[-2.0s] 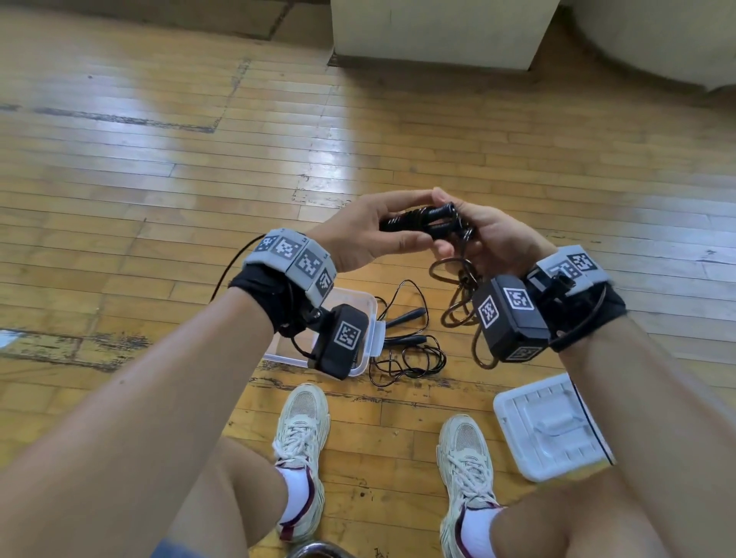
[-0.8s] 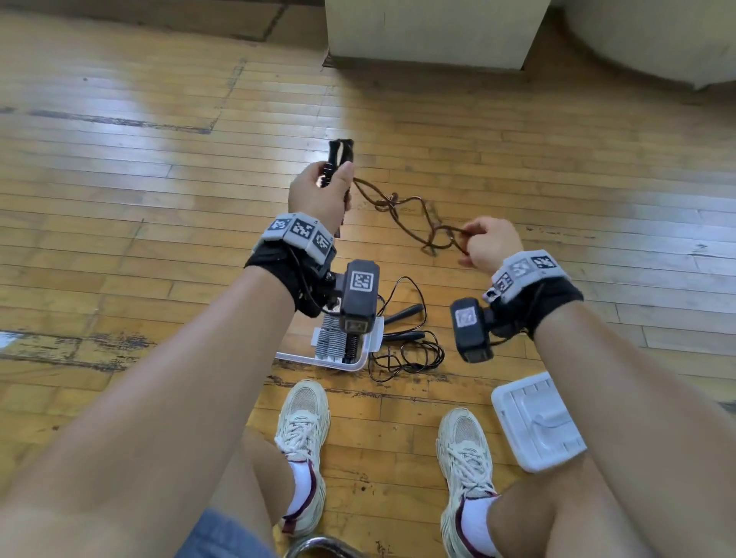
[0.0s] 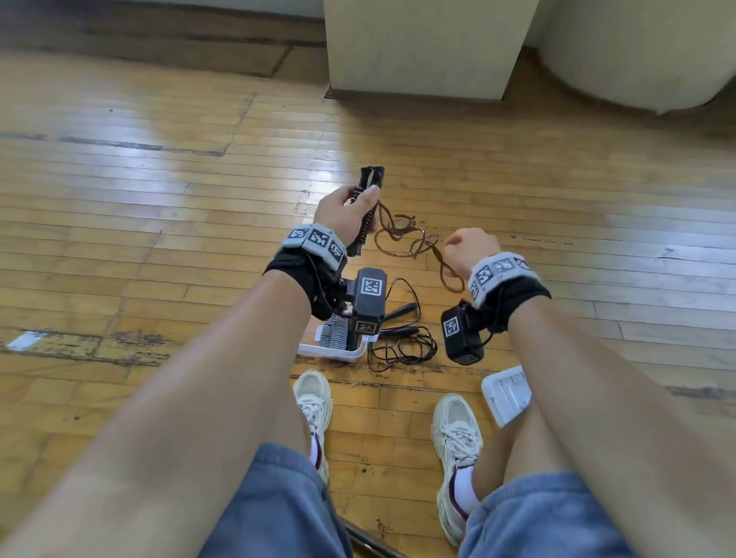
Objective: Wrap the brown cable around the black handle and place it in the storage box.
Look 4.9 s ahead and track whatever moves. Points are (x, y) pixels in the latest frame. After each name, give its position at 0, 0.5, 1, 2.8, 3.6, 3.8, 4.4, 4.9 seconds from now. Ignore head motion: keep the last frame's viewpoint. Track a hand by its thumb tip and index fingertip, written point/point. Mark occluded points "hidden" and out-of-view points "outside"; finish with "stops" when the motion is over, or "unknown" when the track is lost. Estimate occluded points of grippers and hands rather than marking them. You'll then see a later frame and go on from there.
jump rope with black handles and brown cable: (367, 207) (376, 207) (350, 213) (326, 217) (371, 224) (371, 220) (382, 216) (395, 219)
left hand: (373, 186)/(373, 199) (382, 180)/(385, 199) (352, 186)/(359, 206) (325, 189)/(329, 212) (379, 226)/(373, 227) (383, 222)/(372, 210) (386, 227)/(381, 205) (404, 234)/(397, 202)
right hand: (450, 243)/(443, 246) (417, 252)/(407, 246) (455, 244)/(456, 240) (466, 250)/(468, 255) (384, 236)/(377, 247) (389, 230)/(379, 246) (400, 228)/(396, 231) (406, 193)/(401, 222)

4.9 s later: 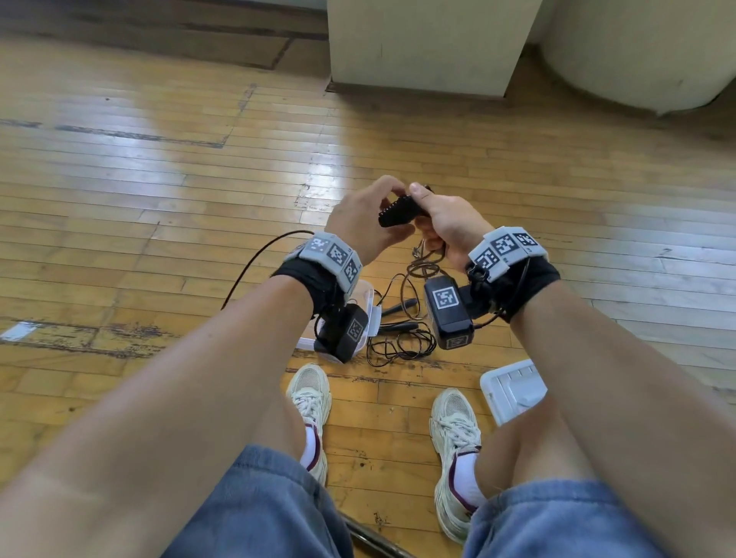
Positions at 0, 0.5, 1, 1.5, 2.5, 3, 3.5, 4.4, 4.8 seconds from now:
jump rope with black handles and brown cable: (400, 211) (390, 197) (401, 202) (412, 194) (383, 189) (393, 195) (402, 191) (392, 198) (388, 191)
left hand: (410, 226)/(403, 194) (405, 201)/(404, 195) (413, 179)/(418, 196) (417, 199)/(417, 179) (398, 195)/(400, 170) (398, 204)/(403, 188) (406, 199)/(416, 179) (409, 193)/(409, 175) (397, 183)/(403, 180)
right hand: (413, 184)/(407, 214) (418, 198)/(409, 210) (420, 200)/(419, 198) (429, 198)/(419, 212) (420, 197)/(405, 208) (411, 190)/(417, 211) (418, 200)/(411, 203) (409, 172)/(397, 190) (403, 202)/(398, 213)

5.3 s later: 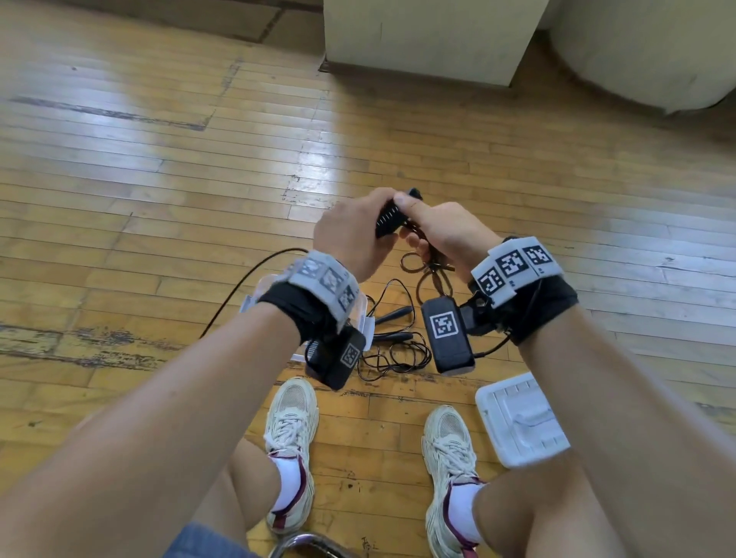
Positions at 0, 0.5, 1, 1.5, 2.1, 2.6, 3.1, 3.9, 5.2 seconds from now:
jump rope with black handles and brown cable: (392, 216) (399, 214) (383, 196) (404, 212) (408, 209) (413, 211) (396, 210) (358, 204) (328, 232)
left hand: (392, 230)/(395, 196) (413, 225)/(413, 194) (395, 205)/(397, 187) (400, 215)/(401, 184) (403, 201)/(412, 190) (414, 225)/(418, 186) (401, 214)/(406, 178) (360, 196)/(353, 178) (332, 228)/(321, 209)
right hand: (394, 196)/(398, 233) (405, 189)/(401, 223) (413, 226)/(404, 237) (417, 230)/(414, 233) (428, 244)/(417, 233) (410, 232)/(411, 238) (410, 214)/(417, 243) (418, 240)/(419, 238) (502, 282)/(509, 299)

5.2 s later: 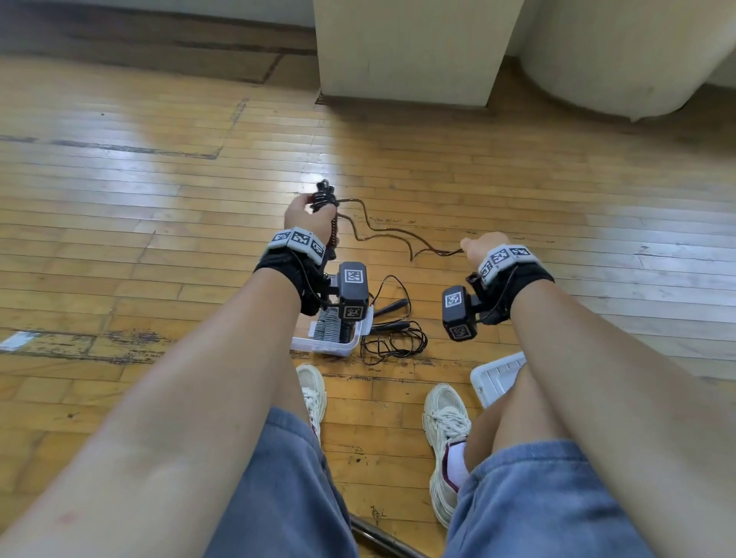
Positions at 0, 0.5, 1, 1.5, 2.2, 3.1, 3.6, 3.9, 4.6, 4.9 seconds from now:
jump rope with black handles and brown cable: (327, 215) (381, 220) (383, 222) (385, 217) (379, 209) (397, 215) (386, 206) (386, 201) (400, 206) (380, 226)
left hand: (329, 210)/(320, 198) (387, 212)/(390, 197) (388, 217)/(386, 201) (387, 224)/(385, 202) (385, 219)/(377, 196) (408, 219)/(398, 204) (388, 200)/(388, 185) (391, 207)/(380, 184) (404, 211)/(396, 187) (388, 206)/(397, 225)
right hand: (470, 249)/(477, 263) (375, 231)/(387, 192) (388, 238)/(386, 233) (398, 236)/(386, 236) (396, 224)/(397, 239) (409, 199)/(409, 233) (409, 215)/(396, 223) (401, 220)/(391, 236) (401, 184)/(407, 226) (389, 205)/(399, 232)

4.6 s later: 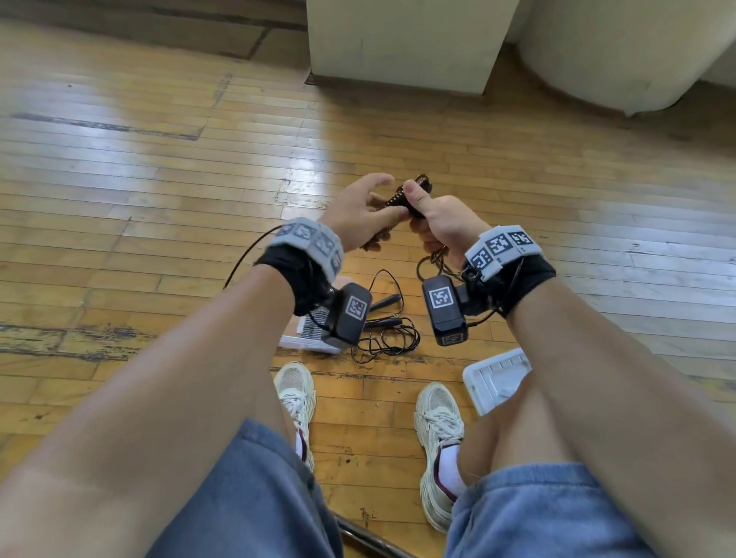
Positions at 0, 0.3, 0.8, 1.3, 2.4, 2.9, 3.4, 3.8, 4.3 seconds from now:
jump rope with black handles and brown cable: (401, 202) (379, 224) (380, 186) (361, 193) (329, 188) (342, 191) (355, 198) (352, 198) (349, 179)
left hand: (406, 208)/(397, 181) (388, 203)/(397, 223) (378, 189)/(381, 176) (378, 197)/(362, 187) (338, 193)/(334, 181) (346, 181)/(354, 185) (357, 175)/(374, 189) (353, 178)/(368, 184) (353, 179)/(353, 166)
right hand: (403, 178)/(408, 225) (390, 201)/(400, 231) (390, 194)/(384, 204) (372, 187)/(373, 208) (377, 204)/(372, 220) (375, 211)/(375, 223) (377, 188)/(357, 200) (364, 192)/(362, 208) (367, 193)/(360, 207)

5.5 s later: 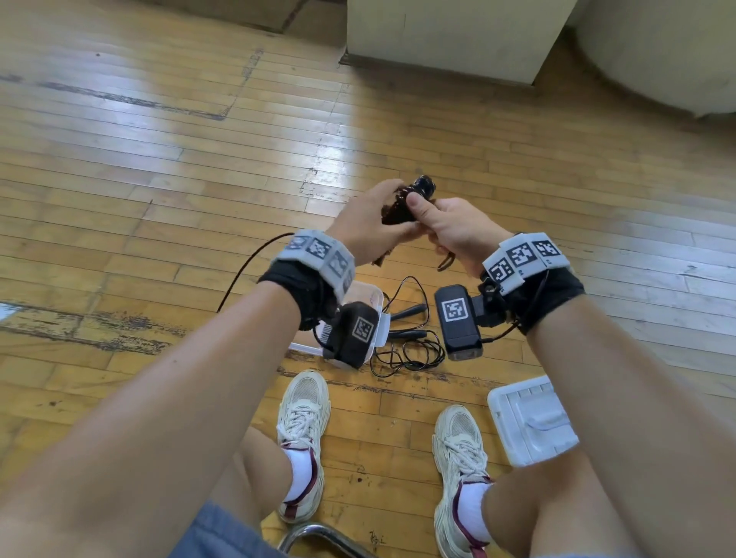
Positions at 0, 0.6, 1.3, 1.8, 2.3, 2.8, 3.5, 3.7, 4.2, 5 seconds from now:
jump rope with black handles and brown cable: (404, 206) (394, 198) (364, 186) (357, 187) (397, 194) (411, 200) (405, 204) (410, 203) (396, 200) (411, 207)
left hand: (425, 224)/(411, 195) (397, 176)/(406, 190) (366, 169)/(367, 174) (359, 163)/(362, 171) (402, 171)/(409, 183) (417, 184)/(423, 190) (420, 217)/(400, 187) (422, 221)/(407, 185) (414, 201)/(409, 190) (406, 226)/(417, 172)
right hand: (406, 192)/(413, 227) (413, 226)/(410, 230) (448, 198)/(440, 202) (443, 212)/(438, 216) (429, 223)/(425, 211) (424, 205)/(414, 219) (418, 178)/(412, 219) (416, 176)/(417, 221) (429, 208)/(413, 219) (419, 183)/(418, 210)

